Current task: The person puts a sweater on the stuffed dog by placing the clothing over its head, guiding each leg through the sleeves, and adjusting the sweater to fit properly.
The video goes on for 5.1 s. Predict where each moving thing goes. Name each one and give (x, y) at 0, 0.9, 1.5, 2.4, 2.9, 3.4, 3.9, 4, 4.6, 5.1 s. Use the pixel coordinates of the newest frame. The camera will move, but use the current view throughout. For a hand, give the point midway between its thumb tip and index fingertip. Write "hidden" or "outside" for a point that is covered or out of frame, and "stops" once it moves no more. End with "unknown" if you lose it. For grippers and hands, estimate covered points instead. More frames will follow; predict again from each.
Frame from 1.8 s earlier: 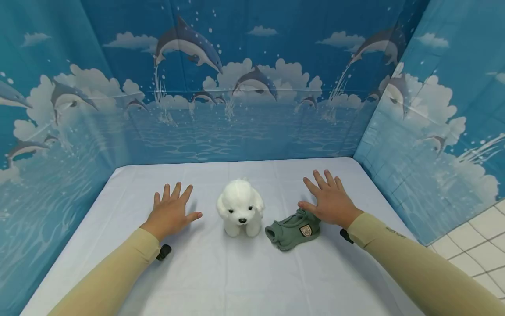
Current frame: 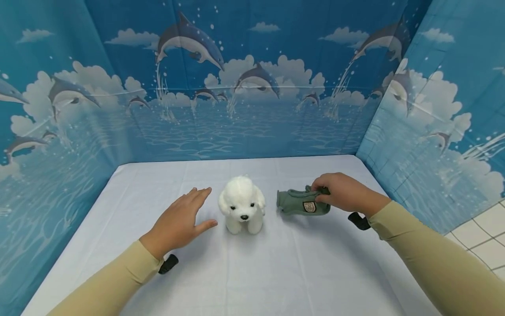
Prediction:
green dog sweater: (304, 203) (263, 164) (247, 170) (238, 199) (237, 201) (238, 204) (238, 208) (238, 208) (239, 209) (240, 212)
left hand: (221, 206) (255, 171) (233, 170) (229, 206) (231, 202) (233, 197) (234, 199) (234, 199) (236, 198) (238, 199)
right hand: (322, 198) (286, 162) (274, 165) (265, 199) (260, 197) stops

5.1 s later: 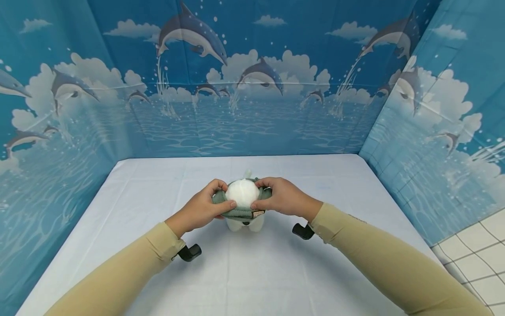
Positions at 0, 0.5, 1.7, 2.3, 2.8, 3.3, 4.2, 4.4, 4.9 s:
green dog sweater: (242, 212) (242, 212) (243, 219) (243, 219) (244, 217) (244, 219) stops

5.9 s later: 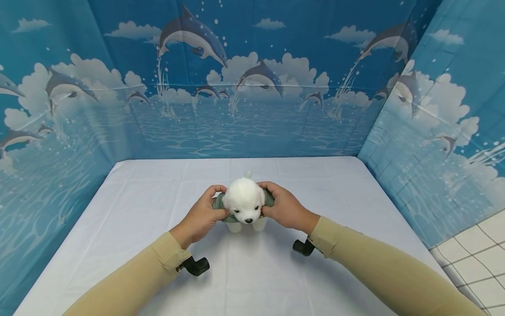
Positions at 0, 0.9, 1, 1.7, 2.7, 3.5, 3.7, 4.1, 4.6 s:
green dog sweater: (234, 219) (234, 218) (234, 218) (235, 218) (264, 205) stops
left hand: (237, 203) (238, 202) (238, 203) (238, 205) (231, 199) (228, 205) (228, 205) (227, 201) (228, 199)
right hand: (265, 197) (266, 199) (266, 199) (267, 200) (271, 188) (278, 196) (281, 193) (285, 187) (289, 182)

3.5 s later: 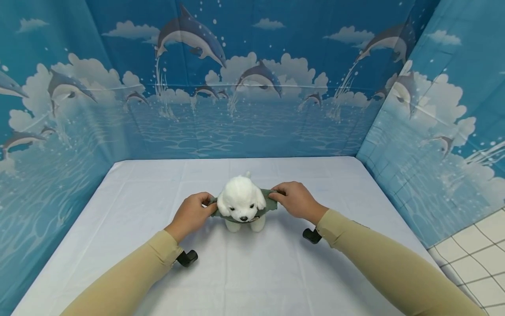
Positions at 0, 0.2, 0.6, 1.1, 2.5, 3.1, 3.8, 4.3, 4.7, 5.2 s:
white stuffed dog: (242, 204) (242, 204) (242, 204) (242, 204) (242, 204) (242, 202) (235, 208) (237, 213) stops
green dog sweater: (263, 209) (263, 206) (263, 207) (263, 207) (264, 209) (254, 203) (236, 206) (231, 210) stops
left hand: (227, 206) (227, 205) (226, 202) (227, 199) (238, 181) (245, 198) (223, 197) (225, 211) (223, 217) (224, 217)
right hand: (277, 196) (280, 193) (284, 187) (288, 182) (275, 190) (277, 189) (270, 194) (263, 210) (261, 211) (259, 211)

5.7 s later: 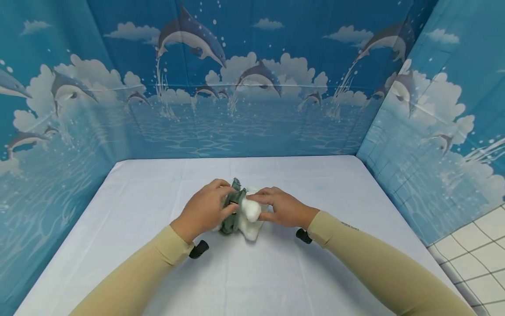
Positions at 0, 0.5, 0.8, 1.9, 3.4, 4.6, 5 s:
green dog sweater: (233, 207) (234, 204) (234, 202) (237, 198) stops
left hand: (243, 201) (245, 203) (249, 203) (250, 213) (246, 213) (242, 202) (242, 208)
right hand: (259, 209) (254, 210) (254, 208) (252, 199) (251, 203) stops

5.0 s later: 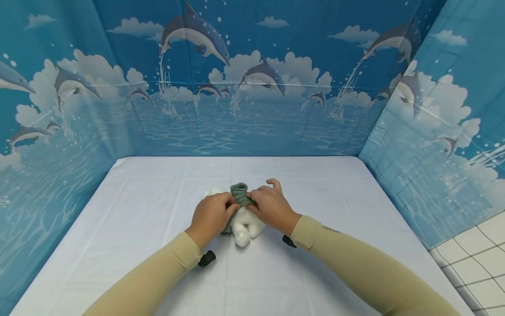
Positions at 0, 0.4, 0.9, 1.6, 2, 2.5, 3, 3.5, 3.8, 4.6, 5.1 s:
green dog sweater: (240, 198) (240, 200) (240, 203) (241, 203) (241, 204) (241, 207) (240, 207) (238, 204) (238, 203) (236, 206) (233, 206)
left hand: (244, 208) (246, 211) (245, 213) (246, 212) (245, 213) (245, 214) (246, 215) (240, 217) (245, 213) (241, 208) (240, 207)
right hand: (255, 202) (256, 205) (255, 208) (256, 207) (256, 206) (247, 200) (249, 204) (253, 194) (254, 194) (248, 201) (252, 191)

